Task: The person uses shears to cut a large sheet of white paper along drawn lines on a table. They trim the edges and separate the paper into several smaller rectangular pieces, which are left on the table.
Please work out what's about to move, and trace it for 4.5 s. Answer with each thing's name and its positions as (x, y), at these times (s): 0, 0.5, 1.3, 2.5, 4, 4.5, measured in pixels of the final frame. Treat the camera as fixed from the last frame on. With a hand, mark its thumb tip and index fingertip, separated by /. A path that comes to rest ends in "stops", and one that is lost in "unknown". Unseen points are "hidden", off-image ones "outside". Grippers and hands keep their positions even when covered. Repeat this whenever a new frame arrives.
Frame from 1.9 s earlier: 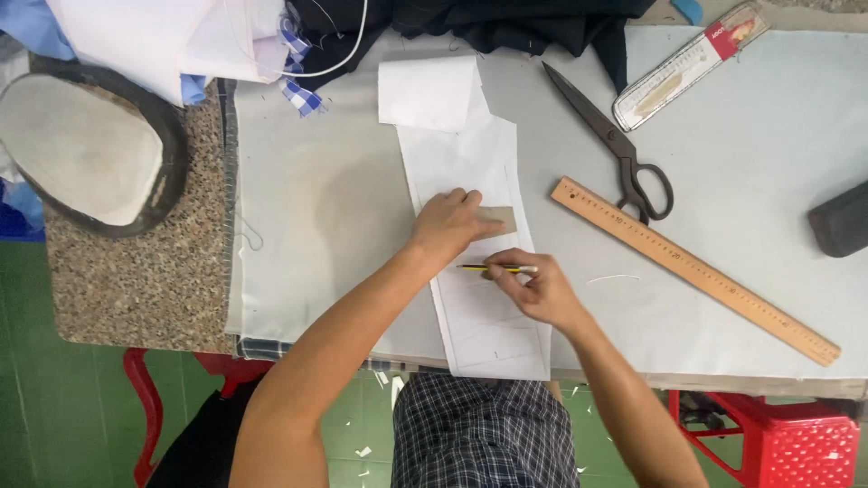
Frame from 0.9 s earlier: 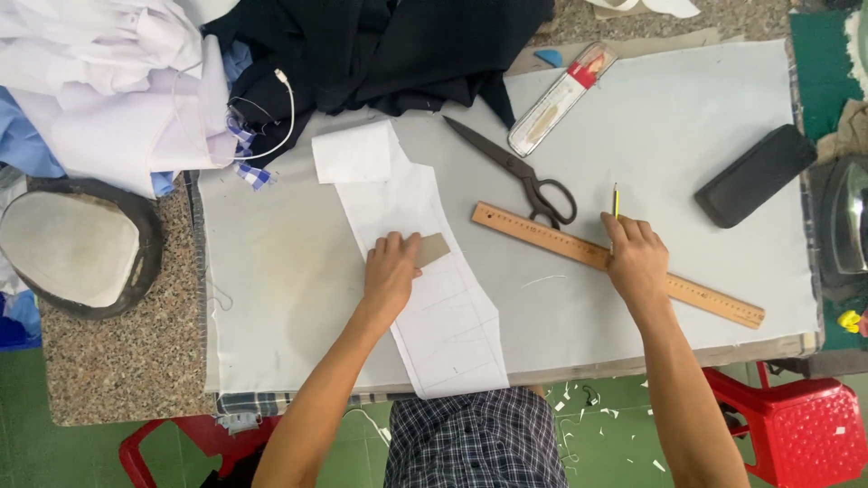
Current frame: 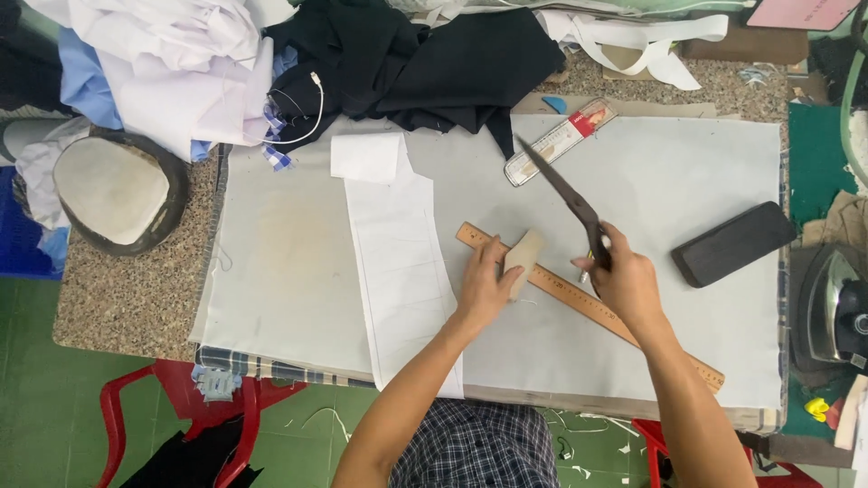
large black shears: (580, 210) (581, 313) (525, 384) (433, 449) (417, 421) (415, 421)
white paper with drawn lines: (401, 264) (403, 287) (394, 268) (430, 275) stops
left hand: (519, 266)/(499, 239) (423, 228)/(402, 198) (412, 326)/(403, 282) (411, 305)/(408, 267) stops
right hand: (575, 264)/(602, 235) (576, 379)/(569, 347) (509, 434)/(513, 412) outside/(419, 483) (391, 463)/(387, 449) (386, 464)/(385, 449)

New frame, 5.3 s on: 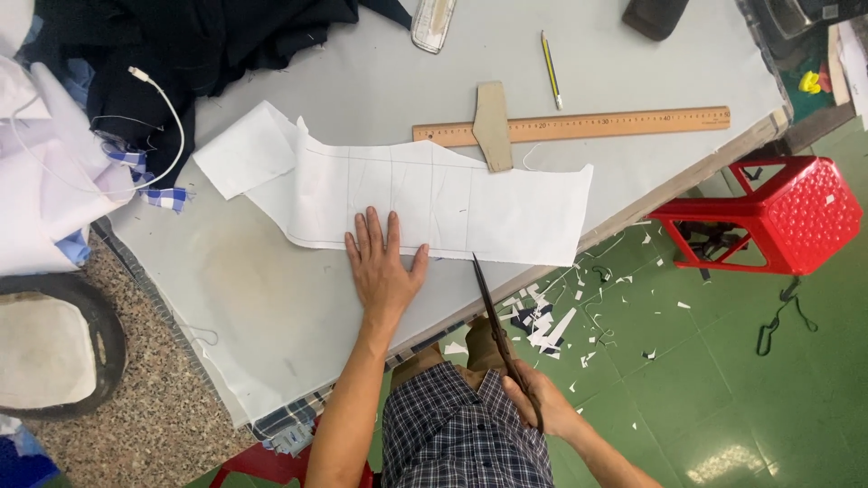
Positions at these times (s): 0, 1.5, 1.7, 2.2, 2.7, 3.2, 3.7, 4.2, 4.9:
large black shears: (500, 338) (615, 207) (601, 204) (559, 207) (527, 199) (498, 184) (492, 181) (479, 185) (522, 212)
white paper with drawn lines: (418, 201) (415, 218) (417, 222) (409, 219) (409, 219) (409, 219) (409, 219) (411, 217) (440, 233)
left hand: (424, 246)/(392, 213) (550, 216)/(487, 215) (530, 224)/(495, 215) (531, 227)/(500, 213) (530, 230)/(501, 216) (530, 230)/(501, 215) (528, 230)/(502, 215) (442, 220)/(401, 209) (484, 234)/(441, 220)
right hand: (504, 385)/(500, 389) (662, 229)/(640, 234) (648, 221)/(638, 226) (591, 232)/(598, 234) (553, 224)/(561, 226) (530, 205)/(531, 212) (525, 200)/(526, 210) (504, 204)/(529, 218) (556, 238)/(557, 243)

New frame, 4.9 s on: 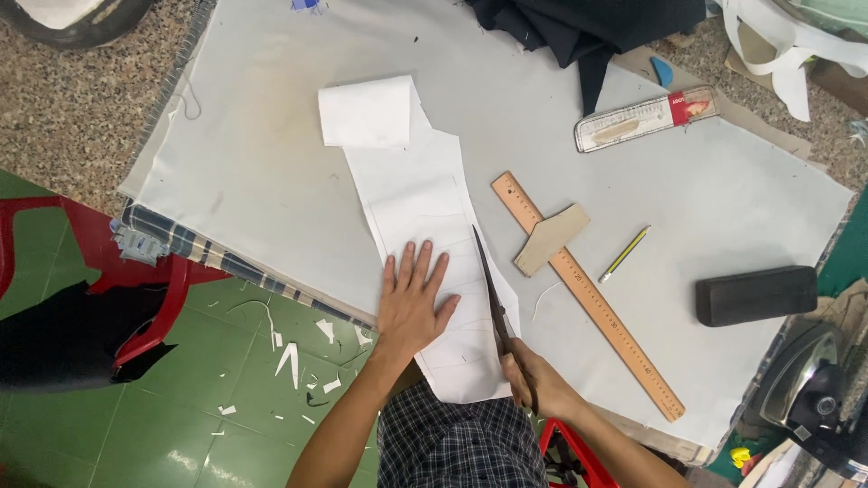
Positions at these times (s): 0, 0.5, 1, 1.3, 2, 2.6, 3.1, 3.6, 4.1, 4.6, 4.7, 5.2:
large black shears: (499, 314) (494, 287) (517, 311) (540, 338) (386, 387) (388, 342) (397, 341) (395, 321) (390, 308) (366, 315) (353, 314) (363, 309)
white paper with drawn lines: (434, 258) (431, 261) (434, 269) (438, 266) (427, 255) (429, 248) (429, 248) (429, 248) (429, 248) (423, 240) (420, 237) (417, 236)
left hand: (459, 296)/(446, 252) (460, 297)/(448, 254) (459, 295)/(447, 254) (415, 224)/(408, 189) (374, 179)/(371, 143) (375, 247)/(378, 256) (375, 244)/(377, 253) (375, 247)/(378, 255) (373, 246)/(374, 254) (342, 221)/(336, 227) stops
right hand: (499, 359)/(493, 362) (496, 320)/(491, 337) (531, 350)/(516, 352) (554, 381)/(538, 388) (374, 436)/(370, 437) (378, 389)/(367, 379) (393, 384)/(384, 387) (391, 358)/(383, 364) (384, 345)/(377, 349) (352, 359)/(339, 354) (332, 350)/(326, 350) (328, 345)/(344, 362)

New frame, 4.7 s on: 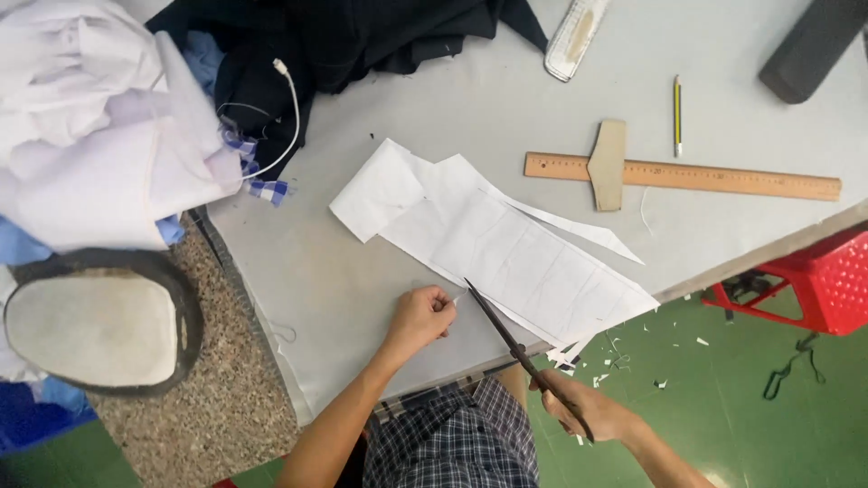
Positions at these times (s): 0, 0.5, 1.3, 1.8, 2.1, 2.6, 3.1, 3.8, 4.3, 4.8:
large black shears: (521, 355) (519, 342) (444, 338) (439, 308) (434, 306) (433, 302) stops
left hand: (449, 309)/(450, 319) (453, 308)/(451, 319) (415, 271)/(416, 277) (410, 273)/(412, 275) (403, 263)/(402, 266) stops
right hand: (539, 397)/(528, 396) (527, 391)/(545, 390) (424, 378)/(418, 388) (420, 342)/(404, 344) (420, 342)/(397, 333) (414, 337)/(394, 332) (406, 334)/(387, 330) (404, 332)/(387, 329) stops

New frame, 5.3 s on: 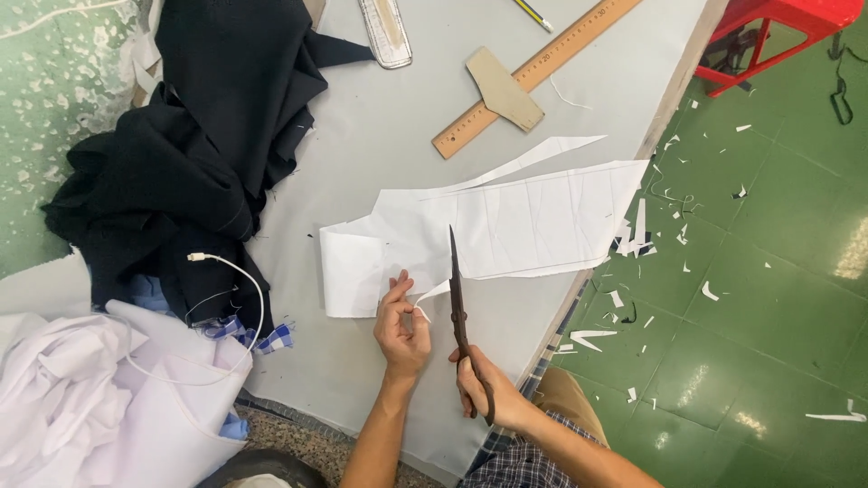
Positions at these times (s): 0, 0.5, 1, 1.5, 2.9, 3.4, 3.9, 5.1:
large black shears: (460, 319) (457, 289) (533, 306) (708, 123) (705, 56) (728, 48) (662, 154) (607, 314)
white paper with drawn lines: (505, 228) (505, 228) (505, 228) (495, 256) (456, 310) (456, 310) (500, 291) (478, 311)
white paper offcut with curled end: hidden hidden (350, 214) (355, 215) (626, 231) hidden hidden hidden
left hand: (412, 310)/(416, 312) (419, 305)/(418, 314) (391, 245)/(355, 225) (495, 283)/(438, 282) (630, 236)/(605, 245) (640, 177)/(647, 179) (570, 267)/(507, 303) (496, 286)/(467, 266)
right hand: (459, 360)/(447, 364) (461, 318)/(443, 337) (559, 343)/(536, 356) (744, 150)/(695, 180) (763, 58)/(732, 85) (788, 55)/(755, 80) (721, 179)/(690, 190) (644, 349)/(633, 346)

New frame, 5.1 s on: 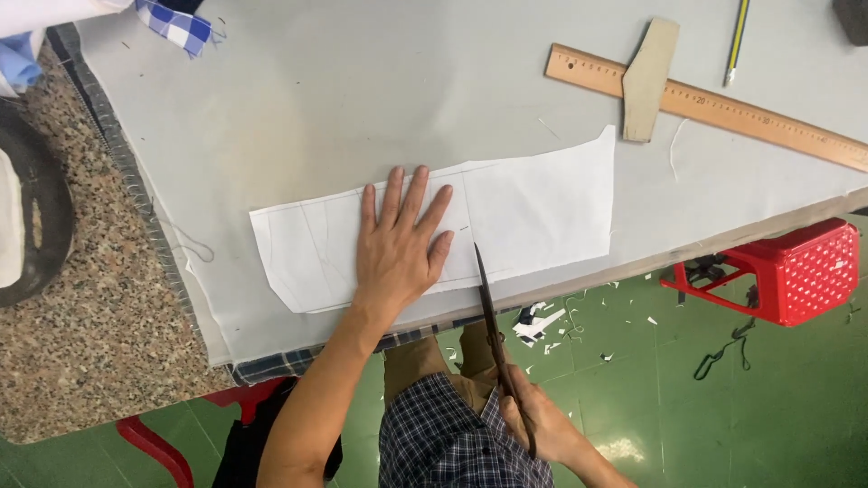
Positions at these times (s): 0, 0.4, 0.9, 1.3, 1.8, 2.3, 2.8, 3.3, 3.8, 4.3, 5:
large black shears: (498, 346) (495, 335) (493, 334) (492, 333) (495, 326) (485, 291) (487, 289) (548, 307) (668, 358) (711, 407) (606, 374)
white paper with drawn lines: (441, 228) (441, 228) (441, 228) (441, 228) (441, 228) (441, 228) (441, 228) (441, 228) (441, 228) (441, 228) (407, 264)
small white paper offcut: hidden hidden hidden hidden hidden hidden hidden (548, 205) (577, 190) (567, 264) hidden
left hand: (451, 230)/(448, 186) (451, 229)/(449, 184) (451, 230)/(449, 184) (451, 230)/(449, 184) (451, 232)/(447, 183) (452, 232)/(442, 182) (452, 232)/(442, 181) (453, 234)/(446, 188) (586, 262)/(559, 215) (554, 260)/(541, 261) (459, 302)/(412, 248)
right hand: (502, 397)/(488, 387) (497, 389)/(483, 371) (496, 389)/(482, 378) (493, 387)/(478, 376) (499, 380)/(485, 372) (482, 347)/(471, 341) (484, 341)/(473, 332) (532, 364)/(526, 349) (647, 410)/(624, 387) (688, 436)/(668, 421) (598, 423)/(587, 405)

